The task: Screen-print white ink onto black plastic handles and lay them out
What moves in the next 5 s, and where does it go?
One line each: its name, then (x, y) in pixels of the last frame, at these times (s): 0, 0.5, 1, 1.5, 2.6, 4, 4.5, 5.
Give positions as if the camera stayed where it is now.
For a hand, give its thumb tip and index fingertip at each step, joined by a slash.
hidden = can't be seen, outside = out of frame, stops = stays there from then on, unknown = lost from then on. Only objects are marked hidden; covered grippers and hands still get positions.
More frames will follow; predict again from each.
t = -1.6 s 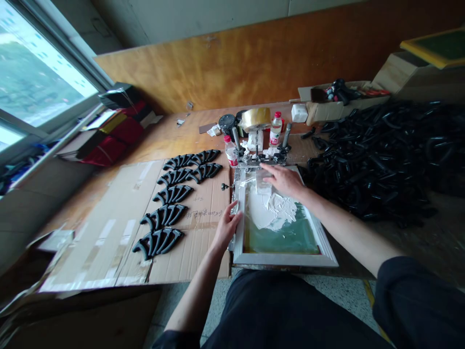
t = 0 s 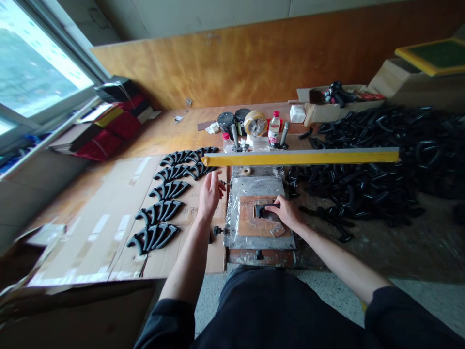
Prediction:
hinged screen-printing frame: (287, 156) (275, 210) (271, 209) (271, 210) (284, 159) (274, 209) stops
ink-covered squeegee: (260, 143) (260, 143) (259, 208) (263, 218) (262, 145) (262, 145) (261, 184) (264, 209)
black plastic handle: (264, 209) hidden hidden hidden (236, 217) (198, 230) stops
left hand: (216, 173)/(224, 177) (234, 209)/(237, 204) (240, 217)/(238, 209) (240, 217)/(237, 208) (237, 218)/(240, 223) (237, 211)/(241, 209) (240, 218)/(236, 205) (240, 218)/(238, 208)
right hand: (267, 205)/(275, 206) (302, 186)/(306, 180) (266, 209)/(263, 211) (267, 218)/(262, 218) (275, 211)/(273, 212) (315, 175)/(313, 173) (262, 189)/(261, 181) (268, 211)/(266, 215)

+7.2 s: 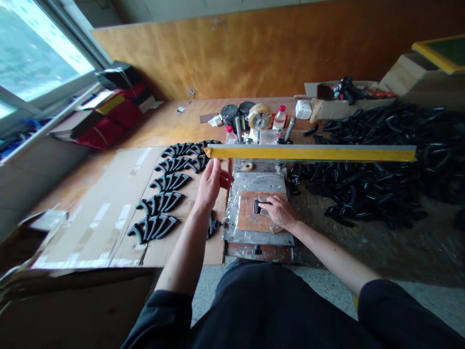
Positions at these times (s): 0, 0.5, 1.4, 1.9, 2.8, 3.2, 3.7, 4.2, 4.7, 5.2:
hinged screen-printing frame: (294, 151) (272, 205) (268, 205) (276, 192) (292, 156) (292, 156) (287, 175) (271, 205) stops
ink-covered squeegee: (267, 138) (267, 138) (260, 215) (263, 147) (263, 147) (263, 147) (263, 147) (263, 147) (256, 205) (263, 218)
black plastic handle: (262, 206) hidden hidden hidden (191, 248) (192, 244) (192, 239) stops
black plastic handle: hidden hidden hidden hidden hidden (286, 200) (262, 205) hidden hidden hidden
left hand: (219, 162)/(228, 163) (238, 213)/(235, 202) (241, 214)/(238, 208) (218, 183)/(234, 184) (201, 235)/(206, 243) unknown
right hand: (265, 208)/(258, 206) (301, 178)/(299, 169) (270, 216)/(261, 217) (306, 157)/(303, 159) unknown

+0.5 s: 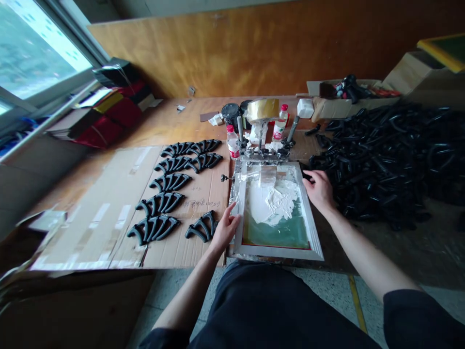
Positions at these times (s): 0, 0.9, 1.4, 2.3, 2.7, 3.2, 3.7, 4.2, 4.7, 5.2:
hinged screen-printing frame: (275, 207) (271, 207) (281, 196) (297, 158) (297, 158) (292, 178) (273, 207) (271, 207) (273, 207) (283, 200)
ink-covered squeegee: (267, 176) (265, 220) (268, 150) (268, 150) (268, 150) (268, 150) (268, 150) (260, 209) (266, 222) (268, 147)
black plastic handle: hidden hidden hidden hidden (289, 202) (264, 207) hidden hidden hidden hidden
left hand: (240, 215)/(236, 204) (242, 216)/(239, 210) (220, 185)/(237, 187) (202, 237)/(207, 245) unknown
right hand: (304, 180)/(302, 170) (272, 219)/(263, 219) (309, 158)/(306, 161) unknown

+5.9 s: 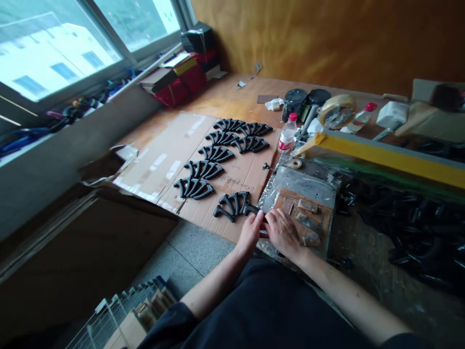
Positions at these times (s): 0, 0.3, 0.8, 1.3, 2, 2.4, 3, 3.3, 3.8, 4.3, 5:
hinged screen-printing frame: (389, 155) (389, 155) (389, 155) (389, 155) (389, 155) (389, 155) (389, 155) (389, 155) (389, 155) (389, 155) (331, 219)
black plastic handle: (246, 201) (241, 197) (249, 183) (262, 168) stops
black plastic handle: (237, 204) (237, 204) (243, 186) (255, 167) stops
black plastic handle: (228, 204) (228, 204) (228, 204) (247, 164) stops
black plastic handle: (223, 212) (223, 212) (223, 212) (240, 166) (244, 164) stops
black plastic handle: (253, 210) (214, 226) (222, 202) (233, 167) (236, 164) stops
black plastic handle: hidden hidden hidden hidden hidden hidden hidden (366, 235) (407, 224) (301, 211) hidden
left hand: (262, 210)/(265, 220) (217, 219)/(223, 229) (228, 199)/(233, 208) (239, 169)/(240, 180) (238, 175)/(236, 181) (254, 192)/(248, 193) (254, 204)/(248, 204) (256, 205)/(251, 204) (260, 191)/(256, 193) (272, 188)/(268, 190) (286, 191)/(288, 193)
right hand: (264, 221)/(266, 222) (240, 206)/(243, 204) (242, 193)/(247, 190) (251, 174)/(259, 172) (290, 183)/(287, 183) unknown

